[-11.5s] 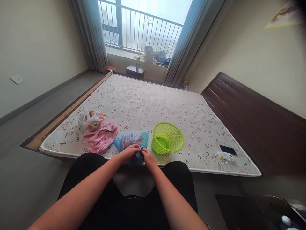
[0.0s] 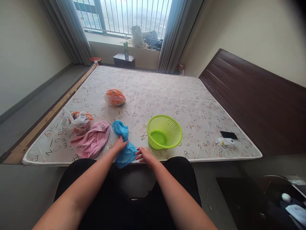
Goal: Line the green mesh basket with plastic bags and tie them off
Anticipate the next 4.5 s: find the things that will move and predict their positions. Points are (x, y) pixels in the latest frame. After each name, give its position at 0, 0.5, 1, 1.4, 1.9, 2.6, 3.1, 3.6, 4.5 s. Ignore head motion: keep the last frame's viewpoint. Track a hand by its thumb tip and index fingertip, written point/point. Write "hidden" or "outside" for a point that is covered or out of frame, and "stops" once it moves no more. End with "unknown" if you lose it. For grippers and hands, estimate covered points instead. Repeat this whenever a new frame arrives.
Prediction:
blue plastic bag: hidden (120, 136) (114, 135) (117, 153) (111, 148) stops
white plastic bag with orange print: (77, 121) (81, 116) (78, 120) (118, 127) (129, 149) (135, 161) (129, 163) (127, 168) (129, 170)
right hand: (139, 147)/(137, 150) (134, 151)/(134, 154) (134, 151)/(133, 154) (132, 147)/(131, 147) (132, 156)/(136, 145) (142, 152)/(140, 150) (138, 151)/(135, 144) (135, 160)/(132, 156) (133, 158)/(134, 154)

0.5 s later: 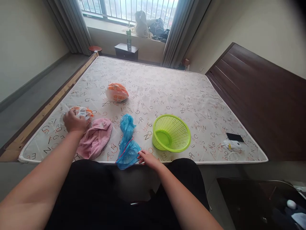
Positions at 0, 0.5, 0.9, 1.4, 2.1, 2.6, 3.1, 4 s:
blue plastic bag: (128, 144) (121, 141) (127, 168) (123, 170) stops
white plastic bag with orange print: (80, 114) (77, 118) (123, 128) (135, 154) (141, 166) (135, 170) (132, 174) (134, 176)
left hand: (81, 116)/(75, 113) (80, 126)/(75, 126) (111, 138)/(112, 133) (129, 158)/(130, 156) (140, 162)/(138, 160) (132, 162)/(130, 163) (133, 165)/(131, 164) (136, 166)/(135, 164)
right hand: (138, 152)/(137, 155) (137, 153)/(136, 156) (136, 149)/(134, 149) (136, 160)/(140, 147) (146, 154)/(144, 152) (143, 154)/(140, 146) (139, 162)/(136, 158) (137, 161)/(137, 156)

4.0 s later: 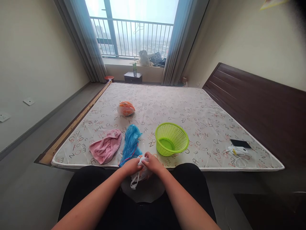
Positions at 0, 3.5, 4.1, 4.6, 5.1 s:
white plastic bag with orange print: (141, 171) (143, 170) (142, 171) (145, 153) (145, 154)
right hand: (144, 162)/(144, 158) (141, 167)/(141, 165) (143, 160)/(143, 159) (156, 148)/(154, 145) (147, 158)/(147, 155)

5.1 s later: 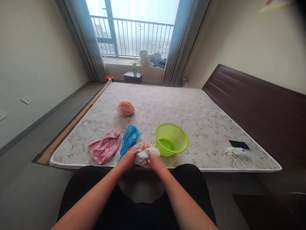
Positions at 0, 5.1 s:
white plastic bag with orange print: (144, 154) (148, 164)
left hand: (136, 154)/(139, 151) (142, 164)/(147, 159)

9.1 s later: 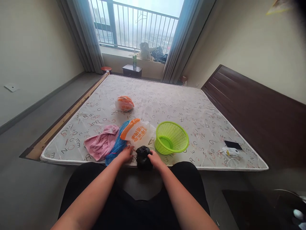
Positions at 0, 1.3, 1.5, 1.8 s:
white plastic bag with orange print: (139, 134) (122, 136) stops
black plastic bag bundle: (144, 158) (125, 123) (118, 115) (118, 115)
left hand: (132, 155)/(133, 146) (127, 155)/(126, 148) (128, 154)/(127, 149) (126, 156)/(126, 150)
right hand: (148, 156)/(146, 153) (132, 132)/(133, 129) (122, 156)/(122, 155) (133, 190)/(133, 188)

